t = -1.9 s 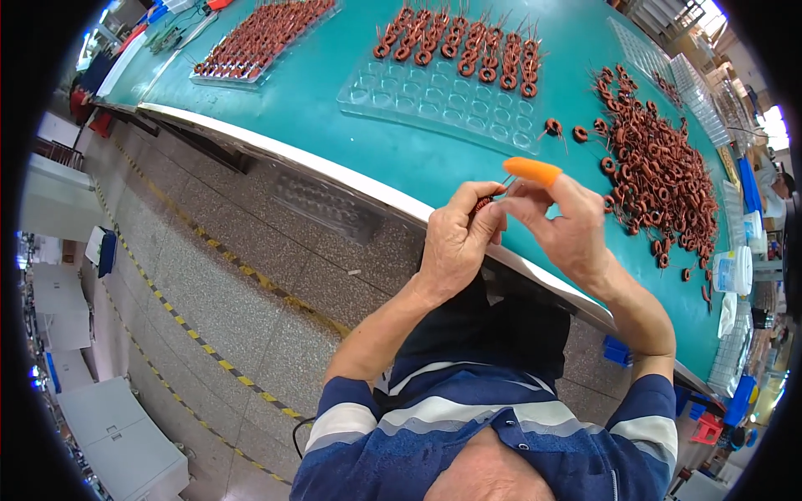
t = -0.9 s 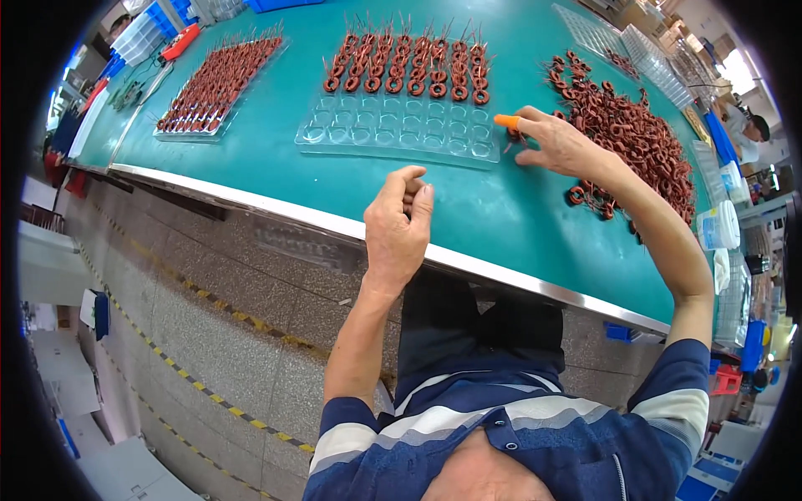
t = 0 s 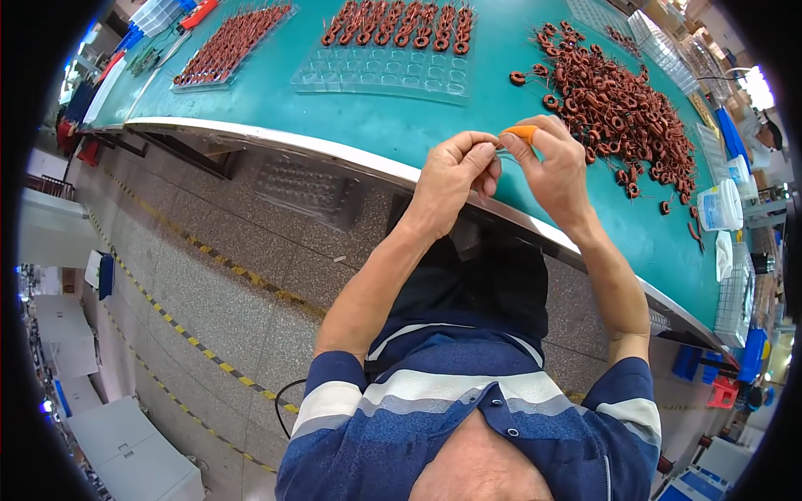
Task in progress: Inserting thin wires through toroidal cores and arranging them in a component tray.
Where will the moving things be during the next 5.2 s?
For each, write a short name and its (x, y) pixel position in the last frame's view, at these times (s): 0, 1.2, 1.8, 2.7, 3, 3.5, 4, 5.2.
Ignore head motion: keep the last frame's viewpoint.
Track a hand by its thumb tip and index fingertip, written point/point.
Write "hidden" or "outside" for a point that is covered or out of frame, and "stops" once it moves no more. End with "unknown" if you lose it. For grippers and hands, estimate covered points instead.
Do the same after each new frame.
copper-wound toroidal coil: (486, 150) (474, 144) (473, 150) (499, 163) (482, 165) (479, 180) (465, 173) (482, 173)
left hand: (489, 140)/(501, 147) (490, 146)/(492, 144) (475, 150)/(478, 146) (502, 171)/(500, 153) (490, 168)/(494, 164) (494, 185)/(493, 175) (473, 173)/(478, 166) (474, 170)/(487, 167)
right hand: (503, 141)/(509, 134) (522, 131)/(505, 137) (503, 131)/(489, 138) (532, 150)/(517, 170) (515, 155)/(513, 158) (512, 166)/(505, 177) (519, 170)/(500, 169) (510, 164)/(504, 179)

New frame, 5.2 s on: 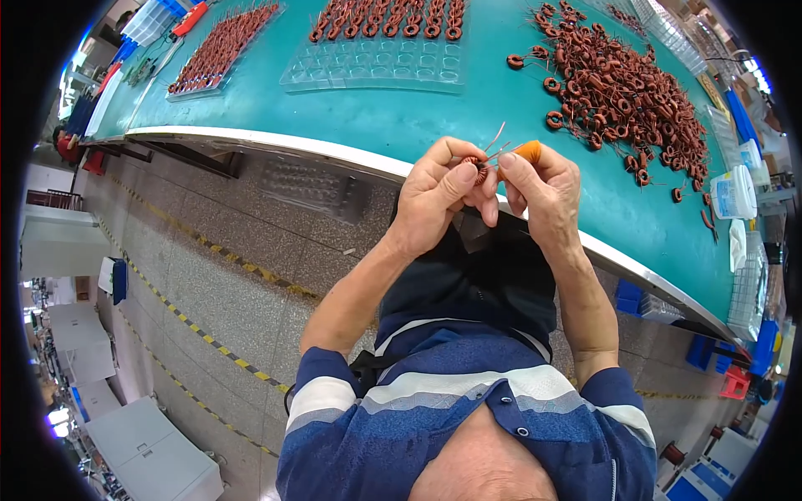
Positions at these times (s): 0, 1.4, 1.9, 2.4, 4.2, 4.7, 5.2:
copper-wound toroidal coil: (474, 169) (447, 38) (453, 46) stops
copper-wound toroidal coil: (515, 61) (515, 61) (522, 65) (484, 118) (507, 146) (484, 133) (487, 151)
left hand: (467, 164)/(483, 160) (414, 109)/(401, 91) (416, 106)/(411, 95) (479, 101)/(488, 103) (524, 158)/(525, 140) (501, 144)/(501, 114) (502, 161)/(501, 139)
right hand: (508, 155)/(503, 171) (457, 23)/(457, 21) (529, 72)/(521, 53) (496, 135)/(493, 96) (555, 130)/(533, 141) (530, 139)/(501, 136) (536, 136)/(516, 165)

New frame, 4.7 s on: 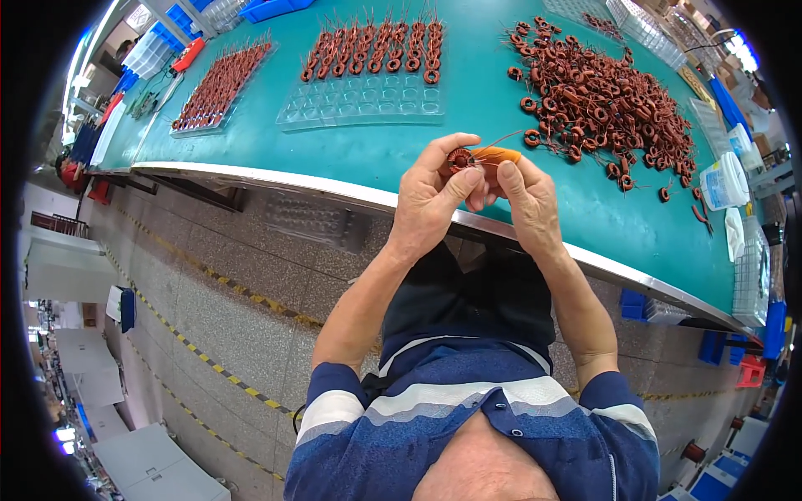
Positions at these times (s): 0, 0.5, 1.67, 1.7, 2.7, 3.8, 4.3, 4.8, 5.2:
copper-wound toroidal coil: (460, 160) (463, 178) (460, 178) (461, 178) (481, 196) (458, 179) (434, 150) (411, 77) (411, 77)
left hand: (477, 169)/(476, 140) (479, 185)/(478, 164) (454, 153)/(469, 186) (453, 152)/(470, 186) (484, 211)/(490, 184) (462, 173)/(471, 169) (427, 155)/(433, 137) (398, 141)/(394, 125) (391, 137)/(390, 124)
right hand: (505, 161)/(480, 160) (510, 157)/(495, 187) (502, 160)/(509, 145) (503, 160)/(506, 148) (500, 171)/(494, 192) (485, 168)/(499, 152) (470, 130)/(472, 121) (419, 57)/(418, 54) (505, 93)/(501, 72)

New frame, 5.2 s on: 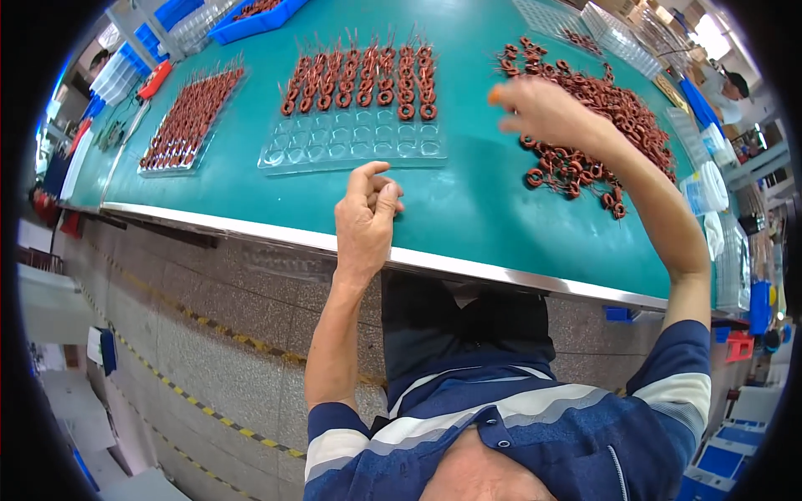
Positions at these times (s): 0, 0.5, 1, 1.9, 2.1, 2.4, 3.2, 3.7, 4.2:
copper-wound toroidal coil: (534, 178) (526, 163) (481, 159) (507, 183) (506, 185) (497, 180) (487, 192) (485, 199) (480, 202)
left hand: (389, 185)/(385, 169) (466, 184)/(462, 173) (476, 154)/(482, 160) (507, 177)/(507, 161) (515, 184)/(517, 168) (503, 174)/(507, 165) (501, 196)/(500, 176) (477, 187)/(484, 189) (487, 196)/(483, 191)
right hand: (501, 128)/(495, 104) (523, 175)/(532, 155) (506, 174)/(508, 138) (528, 178)/(535, 177) (538, 164)/(524, 166) (541, 151)/(513, 157) (536, 177)/(517, 186) (518, 175)/(508, 176) (509, 175)/(510, 187)

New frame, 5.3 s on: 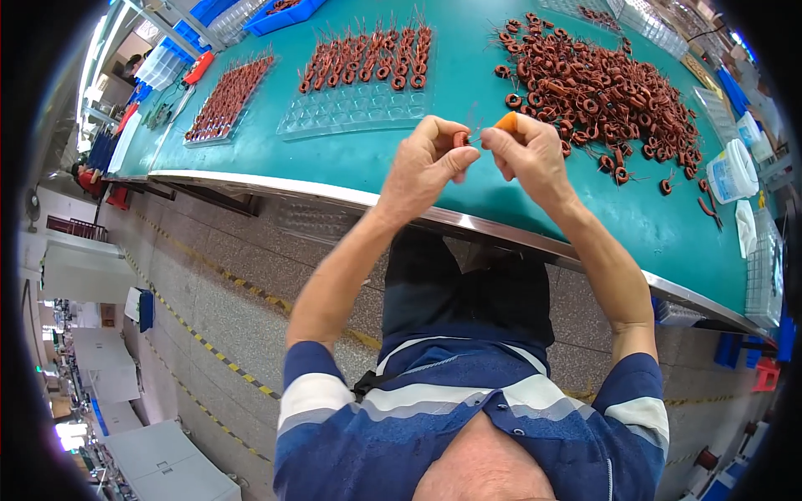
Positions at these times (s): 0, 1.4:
copper-wound toroidal coil: (461, 140) (364, 88)
left hand: (475, 153)/(466, 139) (410, 142)/(410, 131)
right hand: (483, 129)/(489, 148) (431, 70)/(428, 48)

